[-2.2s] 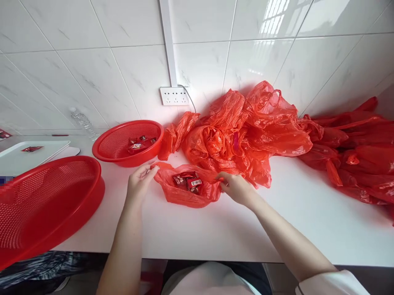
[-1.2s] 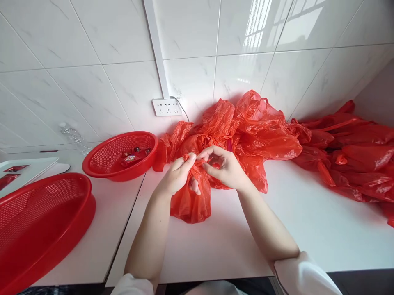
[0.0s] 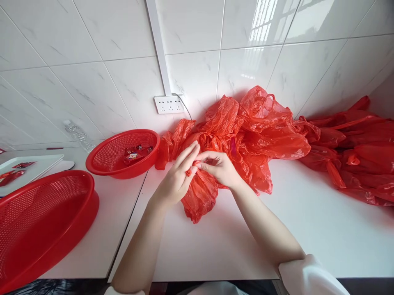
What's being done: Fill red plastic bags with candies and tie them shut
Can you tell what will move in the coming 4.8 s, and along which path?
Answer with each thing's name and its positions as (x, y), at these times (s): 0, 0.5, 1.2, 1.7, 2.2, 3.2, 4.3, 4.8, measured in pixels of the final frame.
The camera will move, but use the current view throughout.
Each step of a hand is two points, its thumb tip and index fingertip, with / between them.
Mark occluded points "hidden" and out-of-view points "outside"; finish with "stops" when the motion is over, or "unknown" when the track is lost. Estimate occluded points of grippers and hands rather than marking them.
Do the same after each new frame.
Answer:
red plastic bag: (199, 195) (194, 196) (200, 200) (198, 204) (202, 207) (352, 138) stops
red plastic bag: (280, 142) (280, 142) (280, 142) (280, 142) (280, 142) (269, 143) (178, 182) (190, 168)
left hand: (194, 167)/(200, 144) (168, 169)/(177, 166) (188, 207)/(182, 175) (197, 205)/(194, 196) unknown
right hand: (198, 164)/(193, 158) (218, 159)/(217, 159) (214, 190)/(211, 174) (203, 199)/(201, 198) (205, 200)/(205, 202) (286, 148)/(289, 150) (198, 176)/(202, 173) (204, 165)/(204, 168)

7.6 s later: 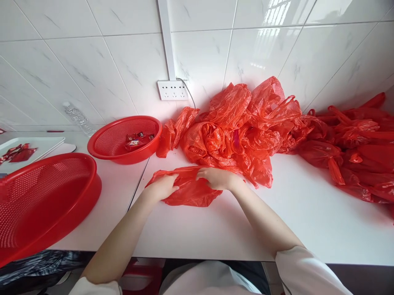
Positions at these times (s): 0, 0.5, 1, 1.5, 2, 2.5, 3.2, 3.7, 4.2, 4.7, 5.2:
red plastic bag: (188, 188) (183, 190) (182, 187) (182, 187) (182, 187) (182, 187) (193, 198) (193, 198) (193, 194) (194, 190) (191, 191)
red plastic colander basket: (125, 139) (125, 139) (123, 140) (132, 131) (173, 122) (200, 119) (198, 124) (205, 134) (184, 139) (218, 107) (209, 116)
bunch of wrapped candies: (139, 139) (139, 139) (139, 139) (147, 131) (186, 130) (213, 142) (208, 154) (209, 163) (187, 182) stops
left hand: (178, 188)/(178, 178) (178, 178)/(177, 173) (146, 152)/(145, 146) (145, 154)/(147, 147) (167, 170)/(180, 162) (162, 181)/(162, 177) (172, 178)/(173, 172) (171, 178)/(171, 161) (171, 178)/(173, 163) (172, 179)/(170, 162) (161, 165)/(166, 170)
right hand: (211, 182)/(197, 183) (205, 201)/(188, 191) (206, 189)/(196, 180) (199, 177)/(193, 170) (208, 150)/(201, 148) (226, 159)/(227, 156) (227, 166)/(228, 164) (234, 174)/(236, 174) (229, 180)/(240, 153) (242, 170)/(245, 167) (237, 158)/(235, 155)

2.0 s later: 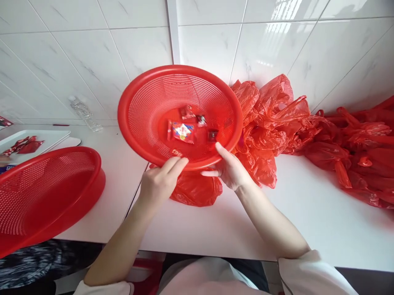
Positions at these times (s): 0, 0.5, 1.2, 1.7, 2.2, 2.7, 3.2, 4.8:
red plastic colander basket: (180, 117) (208, 115) (205, 120) (211, 131) (191, 136) (226, 103) (217, 112) (34, 220)
bunch of wrapped candies: (191, 127) (218, 139) (213, 152) (213, 161) (190, 179) stops
left hand: (172, 166)/(184, 158) (165, 177)/(165, 173) (175, 175)/(176, 169) (174, 175)/(175, 158) (174, 175)/(176, 160) (175, 175)/(173, 159) (165, 161)/(170, 166) (162, 159)/(148, 146)
right hand: (213, 148)/(205, 145) (231, 157)/(232, 154) (232, 164)/(232, 162) (238, 173)/(240, 173) (233, 179)/(246, 152) (247, 169)/(250, 166) (243, 157)/(240, 154) (116, 201)/(107, 207)

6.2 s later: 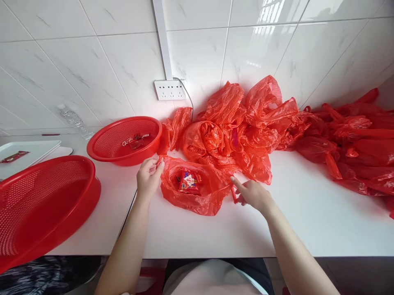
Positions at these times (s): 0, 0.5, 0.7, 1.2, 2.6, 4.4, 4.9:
red plastic bag: (194, 187) (191, 159) (201, 167) (194, 181) (202, 175) (275, 165) (352, 114)
left hand: (164, 163)/(163, 162) (157, 127)/(153, 112) (200, 148)/(198, 137) (197, 139)/(199, 152) (186, 159)/(185, 159) (195, 163)/(193, 159) (194, 163)/(192, 160)
right hand: (230, 177)/(239, 196) (250, 120)/(245, 127) (207, 140)/(204, 140) (204, 146)/(202, 141) (223, 135)/(217, 137) (265, 137)/(265, 143) (298, 120)/(292, 126)

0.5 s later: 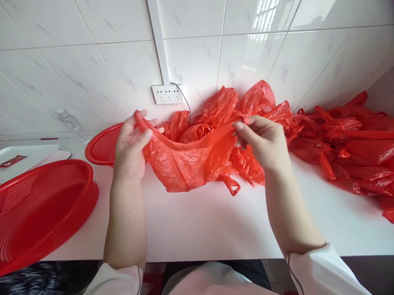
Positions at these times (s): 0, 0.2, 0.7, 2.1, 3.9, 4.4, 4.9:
red plastic bag: (187, 161) (196, 169) (190, 183) (198, 177) (269, 167) (341, 117) (341, 117)
left hand: (153, 131)/(149, 116) (195, 151)/(194, 140) (193, 142)/(195, 155) (182, 161)/(182, 162) (192, 165)/(191, 161) (191, 166)/(190, 163) (189, 165)/(187, 162)
right hand: (241, 124)/(238, 130) (201, 143)/(198, 143) (199, 149)/(198, 144) (218, 138)/(213, 140) (259, 140)/(259, 146) (291, 123)/(287, 129) (244, 134)/(243, 135)

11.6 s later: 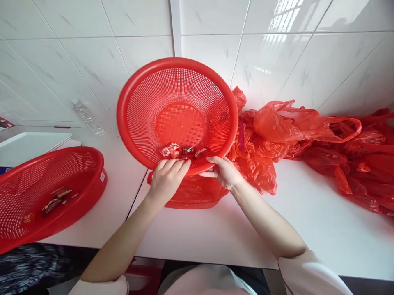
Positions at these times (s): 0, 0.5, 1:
red plastic colander basket: (177, 116) (199, 123) hidden
bunch of wrapped candies: (182, 152) (209, 154) hidden
left hand: (180, 169)/(192, 163) (166, 178)/(151, 163) (162, 181)/(162, 171)
right hand: (207, 157)/(204, 156) (233, 162)/(231, 159) unknown

